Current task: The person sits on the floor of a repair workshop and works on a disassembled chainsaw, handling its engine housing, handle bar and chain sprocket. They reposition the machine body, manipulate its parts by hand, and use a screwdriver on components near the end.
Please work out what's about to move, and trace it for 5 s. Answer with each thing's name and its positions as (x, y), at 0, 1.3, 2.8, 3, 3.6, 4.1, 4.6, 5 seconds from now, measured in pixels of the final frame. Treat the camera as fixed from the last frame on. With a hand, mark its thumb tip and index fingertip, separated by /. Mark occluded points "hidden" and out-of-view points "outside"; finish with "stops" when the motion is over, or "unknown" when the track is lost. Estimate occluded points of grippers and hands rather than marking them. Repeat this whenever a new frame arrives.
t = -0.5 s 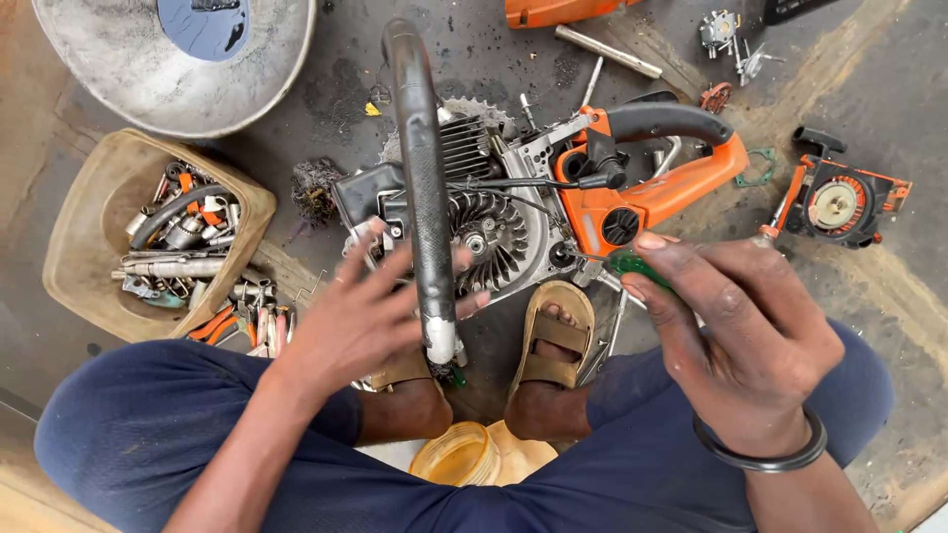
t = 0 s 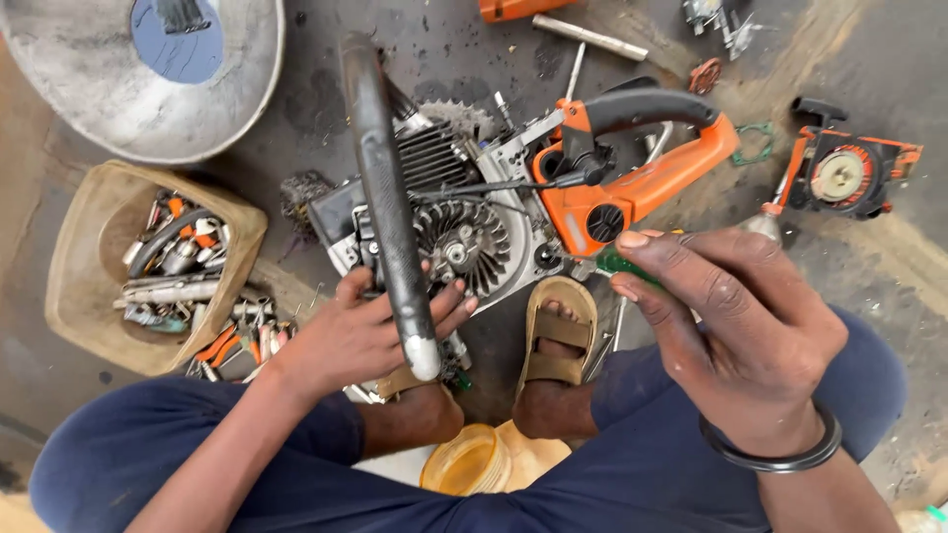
orange and grey disassembled chainsaw body: (504, 203) (479, 191) (493, 225) (499, 215) (461, 197) (447, 206) (458, 214) (474, 246)
green-handled screwdriver: (619, 265) (642, 266) (604, 288) (606, 286) (567, 278) (555, 276) (585, 278) (609, 254)
left hand: (410, 327)/(470, 301) (411, 349)/(475, 323) (547, 288)/(566, 243) (553, 281)/(567, 265) (524, 265)/(568, 231) (518, 262)/(562, 226) (524, 256)/(549, 238) (499, 234)/(462, 213)
right hand: (621, 272)/(645, 235) (616, 267)/(643, 232) (577, 297)/(598, 236) (601, 290)/(615, 228) (583, 285)/(572, 246) (574, 279)/(555, 235) (558, 281)/(580, 266) (625, 278)/(593, 246)

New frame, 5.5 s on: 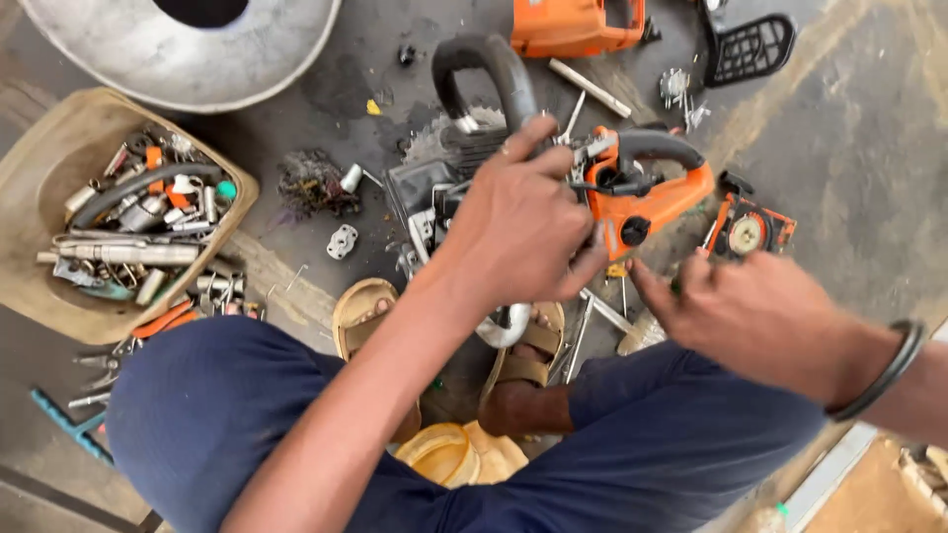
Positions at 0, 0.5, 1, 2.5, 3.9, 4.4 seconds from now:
orange and grey disassembled chainsaw body: (545, 197) (553, 214) (534, 215) (569, 222) (584, 230) (562, 201)
green-handled screwdriver: (667, 281) (671, 292) hidden (671, 287) (630, 324) (636, 335)
left hand: (599, 248)/(560, 242) (601, 256)/(563, 253) (608, 255)/(572, 253) (609, 247)/(570, 248) (595, 230)/(554, 232) (593, 269)/(598, 258)
right hand: (705, 309)/(633, 260) (674, 299)/(662, 274) (701, 315)/(639, 275) (706, 314)/(689, 290) (631, 349)/(629, 317) (626, 341)/(632, 310)

